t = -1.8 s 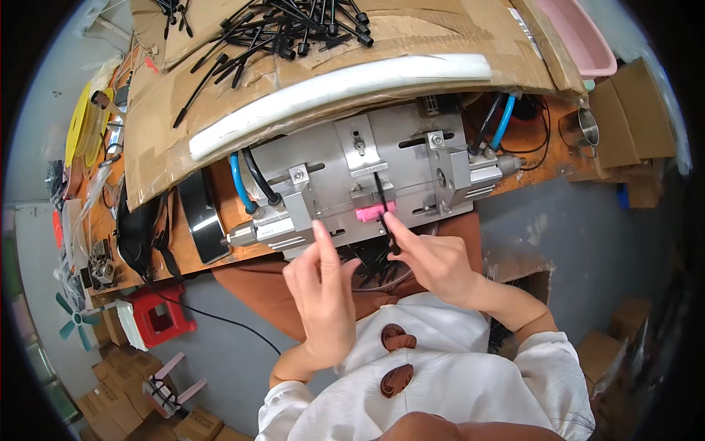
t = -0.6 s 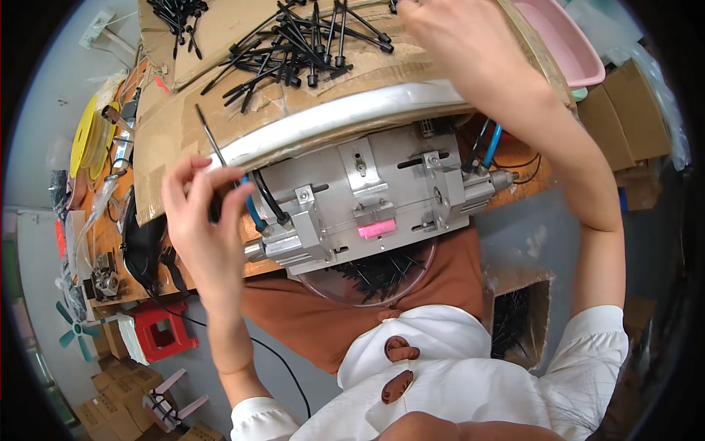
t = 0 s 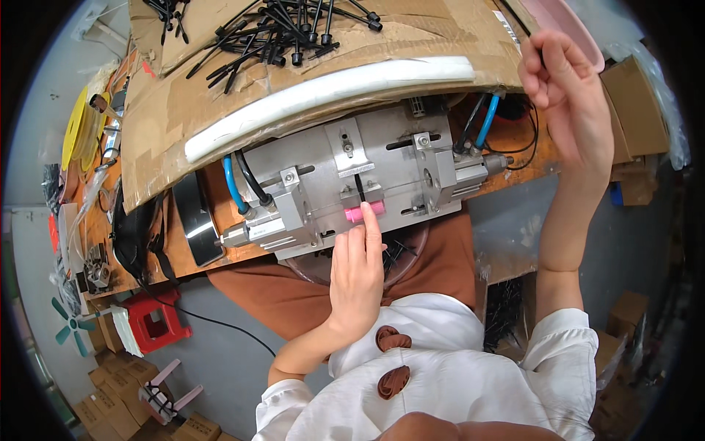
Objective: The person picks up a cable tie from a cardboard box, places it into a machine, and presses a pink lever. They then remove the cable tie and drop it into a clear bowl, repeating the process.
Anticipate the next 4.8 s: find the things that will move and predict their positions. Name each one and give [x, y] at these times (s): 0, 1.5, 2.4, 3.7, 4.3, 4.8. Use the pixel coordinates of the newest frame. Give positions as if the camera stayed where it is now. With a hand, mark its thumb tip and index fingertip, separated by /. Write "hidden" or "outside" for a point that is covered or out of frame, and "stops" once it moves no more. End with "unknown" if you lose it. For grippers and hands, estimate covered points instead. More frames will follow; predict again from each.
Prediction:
black cable tie: hidden [219, 26] [368, 213] hidden hidden hidden
black cable tie: hidden [338, 23] [399, 199] hidden hidden hidden
black cable tie: hidden hidden hidden [205, 6] [355, 202] [367, 206]
black cable tie: hidden hidden hidden [336, 10] [459, 21] [419, 207]
left hand: [373, 245]/[366, 202] [219, 94]/[214, 66] [364, 266]/[360, 218] outside [363, 263]/[363, 215] [362, 266]/[363, 214]
right hand: [560, 48]/[530, 40] [355, 29]/[348, 11] [408, 240]/[403, 201] outside [500, 56]/[474, 35] [414, 238]/[419, 193]

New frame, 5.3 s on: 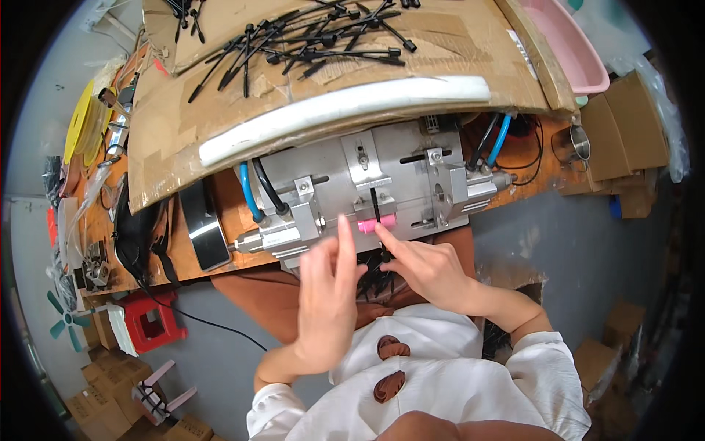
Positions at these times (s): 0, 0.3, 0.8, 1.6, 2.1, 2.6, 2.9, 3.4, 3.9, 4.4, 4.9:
black cable tie: hidden hidden [375, 23] [432, 207] [374, 217] [378, 227] [378, 227] hidden hidden hidden hidden
black cable tie: hidden hidden hidden hidden [281, 47] [223, 81] [352, 210] [371, 210] hidden hidden hidden
black cable tie: hidden hidden hidden [366, 54] [366, 54] [362, 58] [400, 86] [466, 148] [376, 218] stops
left hand: [350, 266]/[345, 211] [326, 36]/[302, 22] [241, 159]/[238, 123] [353, 247]/[370, 195] [264, 51]/[279, 33] [226, 141]/[224, 101] [357, 268]/[354, 221] [377, 265]/[374, 220] [349, 282]/[336, 240] [367, 284]/[364, 277] [380, 273]/[377, 272]
right hand: [389, 266]/[379, 221] [368, 29]/[341, 10] [406, 2]/outside [425, 249]/[432, 205] [381, 263]/[374, 223] [408, 35]/[397, 17] [449, 15]/outside [447, 211]/[455, 167] [385, 264]/[375, 224] [391, 261]/[377, 223] [391, 260]/[378, 222]

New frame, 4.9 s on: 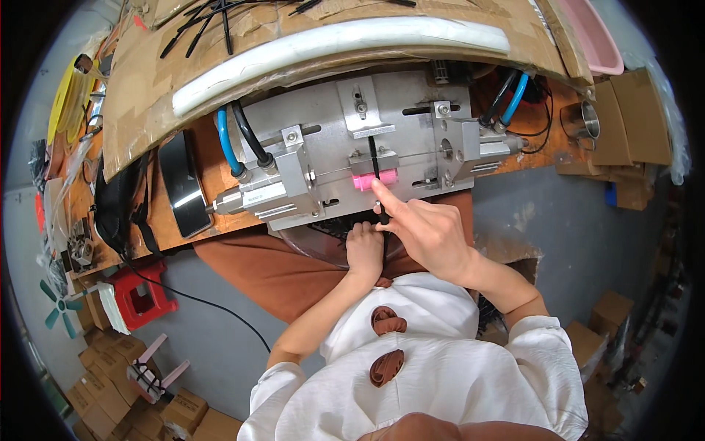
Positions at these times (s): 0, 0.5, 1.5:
black cable tie: [377, 176] [394, 293] [399, 259]
black cable tie: hidden [357, 239] [386, 298]
left hand: [374, 238]/[372, 237] [360, 260]/[380, 272] [392, 275]/[404, 266]
right hand: [389, 224]/[378, 180] [394, 294]/[386, 309] [401, 267]/[375, 251]

